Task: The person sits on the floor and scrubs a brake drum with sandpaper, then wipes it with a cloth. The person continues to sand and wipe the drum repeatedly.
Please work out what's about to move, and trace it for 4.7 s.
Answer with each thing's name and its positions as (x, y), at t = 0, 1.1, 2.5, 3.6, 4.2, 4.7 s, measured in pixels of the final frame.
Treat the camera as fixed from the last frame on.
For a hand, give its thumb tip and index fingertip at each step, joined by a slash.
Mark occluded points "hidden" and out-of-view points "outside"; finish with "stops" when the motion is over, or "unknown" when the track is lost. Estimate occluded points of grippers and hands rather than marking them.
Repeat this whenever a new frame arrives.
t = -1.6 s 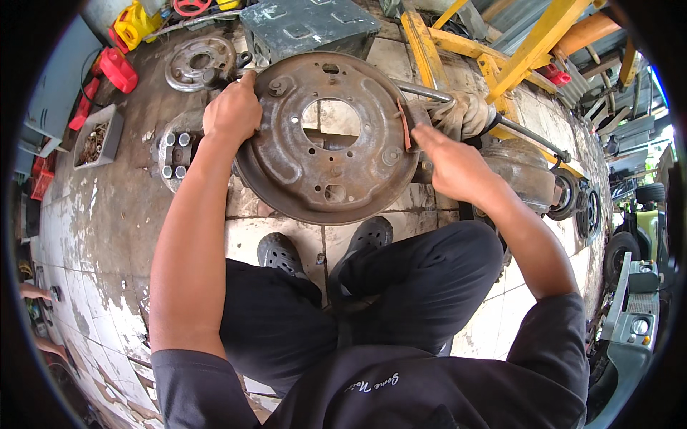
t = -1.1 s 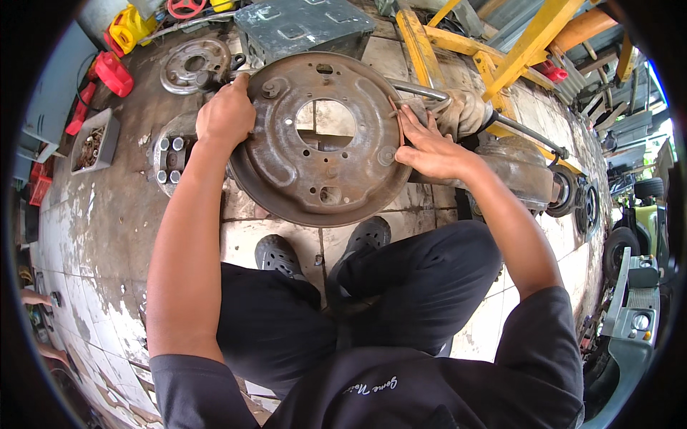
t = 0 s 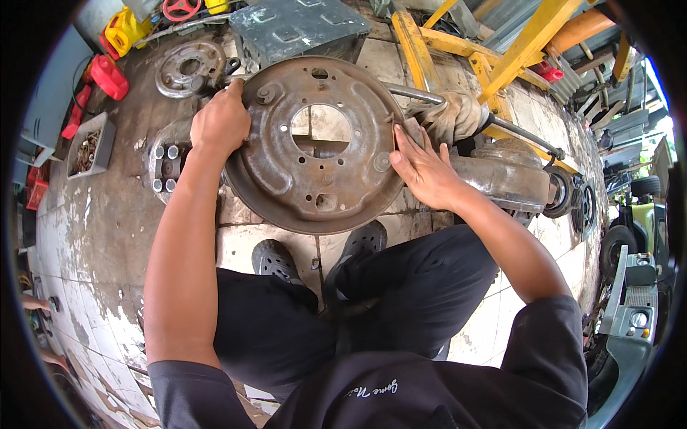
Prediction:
reddish-brown sandpaper piece: (410, 132) (405, 128) (409, 144) (412, 121) (412, 153) (414, 147)
right hand: (390, 150)/(399, 124) (381, 153)/(401, 124) (388, 178)/(401, 137) (427, 162)/(408, 125) (424, 185)/(408, 151) (424, 186)/(410, 150)

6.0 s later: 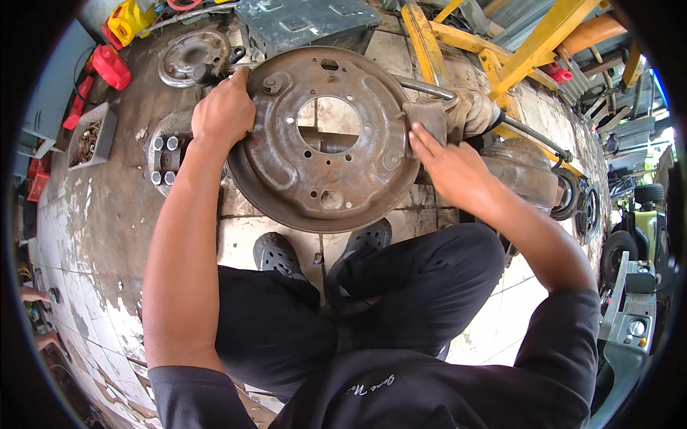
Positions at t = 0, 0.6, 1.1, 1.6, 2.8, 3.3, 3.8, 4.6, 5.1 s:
reddish-brown sandpaper piece: (426, 123) (428, 108) (429, 121) (429, 134) (428, 119) (426, 148) (426, 147) (428, 140) (420, 115)
right hand: (442, 162)/(418, 131) (439, 150)/(418, 120) (442, 167)/(421, 133) (439, 180)/(420, 146) (443, 166)/(419, 127) (442, 188)/(421, 149) (440, 181)/(420, 141) (445, 180)/(421, 144) (431, 150)/(416, 115)

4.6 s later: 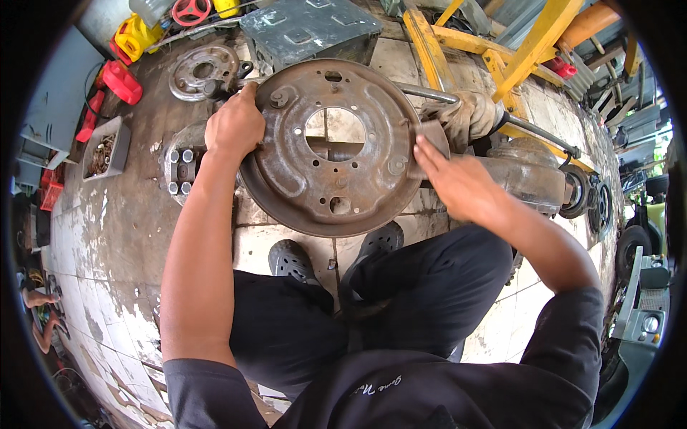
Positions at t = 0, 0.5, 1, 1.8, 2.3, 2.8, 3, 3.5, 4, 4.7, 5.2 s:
reddish-brown sandpaper piece: (432, 144) (423, 120) (415, 117) (412, 104) (413, 115) (406, 111) (396, 99) (372, 74) (372, 74) (404, 109) (402, 106)
right hand: (450, 182)/(425, 148) (435, 153)/(419, 120) (400, 141)/(411, 120) (401, 125)/(412, 110) (410, 135)/(411, 117) (410, 124)/(401, 107) unknown

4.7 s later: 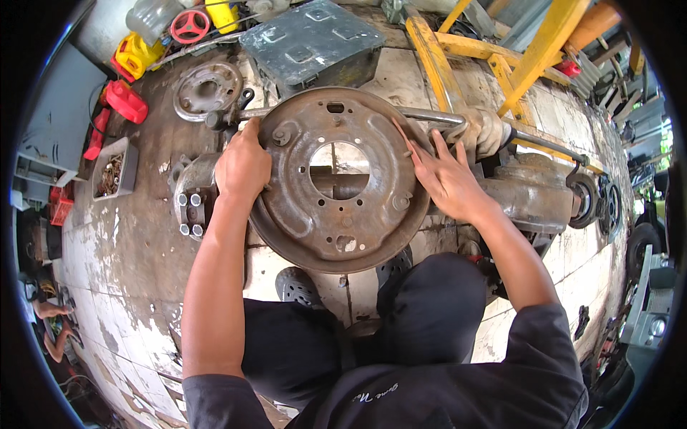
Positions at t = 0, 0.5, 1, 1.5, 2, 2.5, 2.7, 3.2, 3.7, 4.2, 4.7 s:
reddish-brown sandpaper piece: (411, 136) (409, 133) (392, 109) (405, 124) (408, 129) (406, 124) (374, 94) (370, 91) (376, 101) (391, 116) (402, 128)
right hand: (413, 164)/(410, 137) (411, 159)/(409, 134) (403, 153)/(405, 126) (417, 154)/(411, 129) (409, 156)/(404, 129) (413, 145)/(401, 123) (386, 124)/(376, 106) (383, 118)/(371, 103) (395, 127)/(382, 111) (406, 139)/(396, 121) (411, 151)/(403, 129)

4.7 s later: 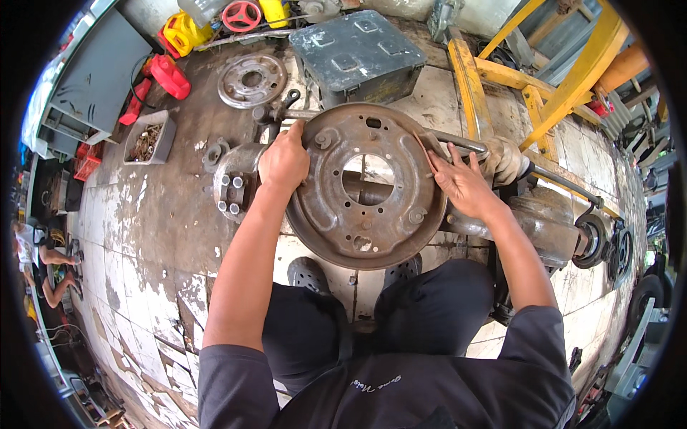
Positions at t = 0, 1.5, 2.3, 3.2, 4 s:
reddish-brown sandpaper piece: (427, 148) (409, 120) (415, 125) (402, 112) (410, 121)
left hand: (292, 146)/(297, 122) (301, 147)/(305, 122) (302, 146)/(306, 124) (301, 145)/(307, 119) (306, 133)/(320, 107)
right hand: (432, 170)/(429, 148) (425, 150)/(423, 131) (431, 155)/(425, 137) (419, 137)/(416, 132) (414, 147)/(412, 126)

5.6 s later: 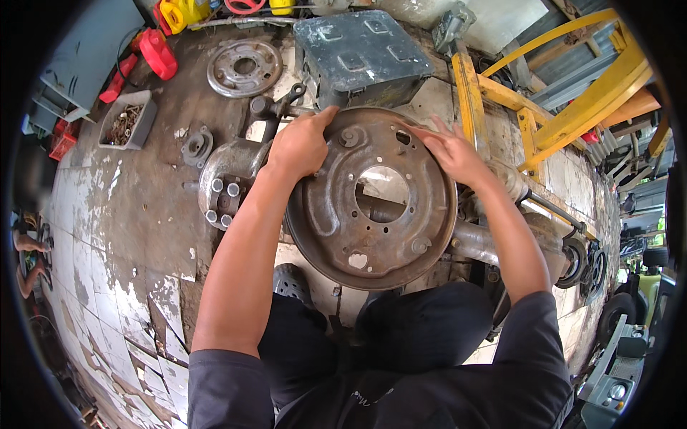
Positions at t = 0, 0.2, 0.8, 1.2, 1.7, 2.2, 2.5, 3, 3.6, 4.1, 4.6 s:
reddish-brown sandpaper piece: (411, 125) (385, 117) (426, 134) (426, 137) (436, 154) (430, 149) (438, 159) (444, 186) (428, 147) (491, 170) (478, 175)
left hand: (312, 134)/(329, 111) (313, 136)/(331, 109) (313, 134)/(331, 107) (311, 132)/(328, 107) (309, 126)/(327, 105) (312, 125)/(327, 106) (309, 125)/(325, 106) (309, 126)/(324, 106) (312, 125)/(329, 107) (293, 162)/(277, 141) (310, 242)/(297, 221)
right hand: (421, 142)/(408, 129) (397, 132)/(389, 120) (435, 150)/(427, 136) (435, 153)/(424, 139) (439, 176)/(434, 158) (434, 173)/(429, 156) (440, 183)/(435, 164) (445, 202)/(439, 181) (432, 172)/(429, 153) (500, 189)/(485, 173) (499, 177)/(485, 171)

